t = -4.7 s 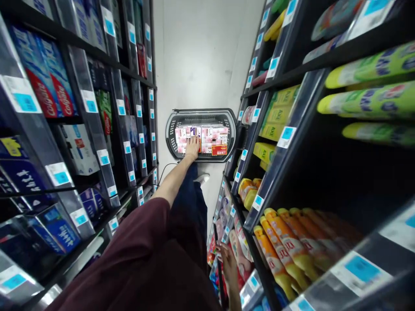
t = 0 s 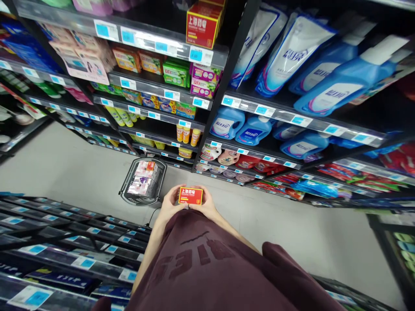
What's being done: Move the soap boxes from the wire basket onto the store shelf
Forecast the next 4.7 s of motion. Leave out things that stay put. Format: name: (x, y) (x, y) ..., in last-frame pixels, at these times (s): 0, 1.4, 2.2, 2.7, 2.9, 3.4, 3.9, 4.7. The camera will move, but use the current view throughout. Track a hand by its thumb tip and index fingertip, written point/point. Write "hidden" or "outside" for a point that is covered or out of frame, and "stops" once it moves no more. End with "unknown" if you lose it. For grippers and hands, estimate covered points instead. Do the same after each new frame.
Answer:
left hand: (188, 204)/(183, 186) (190, 201)/(185, 186) (187, 192)/(196, 193) (176, 192)/(189, 190) stops

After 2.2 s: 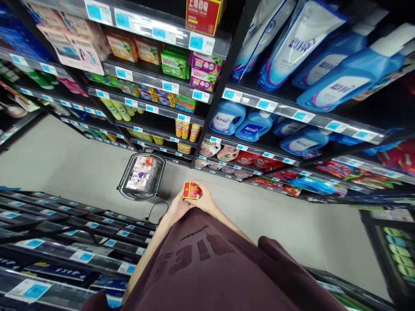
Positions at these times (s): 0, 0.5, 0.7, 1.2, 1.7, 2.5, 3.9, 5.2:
red soap box with yellow edges: (191, 191) (183, 191) (183, 191) (183, 191) (184, 191) (184, 191) (186, 190) (187, 186)
left hand: (185, 188)/(195, 188) (175, 187)/(188, 186) (175, 187)/(187, 186) (175, 187)/(187, 186) (175, 186)/(187, 186) (175, 186)/(187, 186) (184, 190)/(180, 181) (177, 186)/(176, 180)
right hand: (186, 200)/(190, 182) (186, 201)/(187, 184) (186, 201)/(187, 184) (186, 200)/(187, 184) (187, 200)/(187, 184) (186, 200)/(188, 183) (186, 202)/(189, 181) (197, 187)/(191, 185)

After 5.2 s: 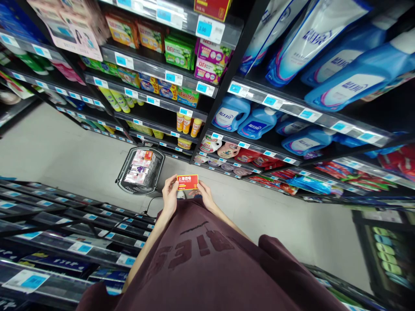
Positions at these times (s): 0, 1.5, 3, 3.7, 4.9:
left hand: (178, 182)/(177, 176) (186, 186)/(182, 176) (189, 188)/(184, 180) (188, 191)/(188, 179) (181, 184)/(182, 177)
right hand: (197, 184)/(191, 181) (188, 193)/(194, 187) (192, 191)/(195, 184) (196, 186)/(201, 174) (197, 184)/(196, 185)

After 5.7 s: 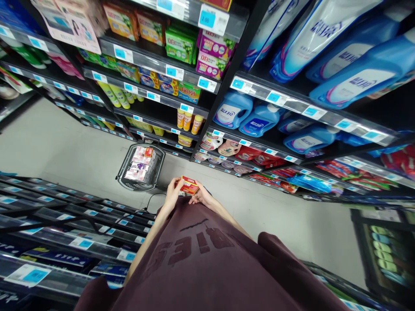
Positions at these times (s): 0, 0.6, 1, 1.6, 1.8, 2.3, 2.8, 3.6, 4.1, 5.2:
red soap box with yellow edges: (189, 186) (186, 187) (188, 195) (192, 191) (192, 192) (192, 191) (192, 189) (188, 187) (187, 187) (184, 183)
left hand: (183, 180)/(184, 180) (181, 181)/(182, 178) (190, 186)/(191, 181) (186, 181)/(191, 181) (186, 181)/(191, 181) (186, 181)/(190, 181) (186, 181)/(190, 181) (184, 181)/(186, 179) (181, 179)/(185, 180) (185, 189)/(179, 177)
right hand: (197, 180)/(187, 194) (192, 187)/(184, 198) (190, 202)/(185, 192) (190, 202)/(190, 184) (190, 202)/(190, 184) (190, 202)/(189, 182) (189, 200)/(189, 184) (185, 197)/(190, 180) (185, 194)/(192, 179) (188, 188)/(190, 173)

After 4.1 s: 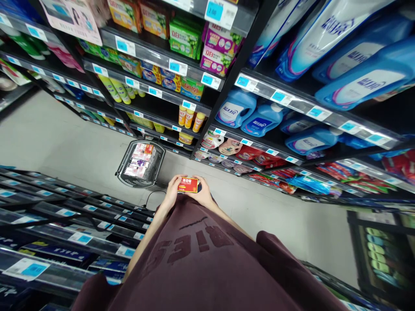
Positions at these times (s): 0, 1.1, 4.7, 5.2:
left hand: (182, 177)/(185, 178) (186, 187)/(179, 175) unknown

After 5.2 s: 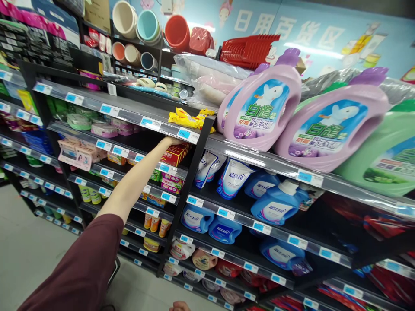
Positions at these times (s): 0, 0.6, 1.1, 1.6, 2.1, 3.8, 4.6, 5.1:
red soap box with yellow edges: hidden (87, 271) (87, 271) (87, 271) (87, 271) hidden hidden outside

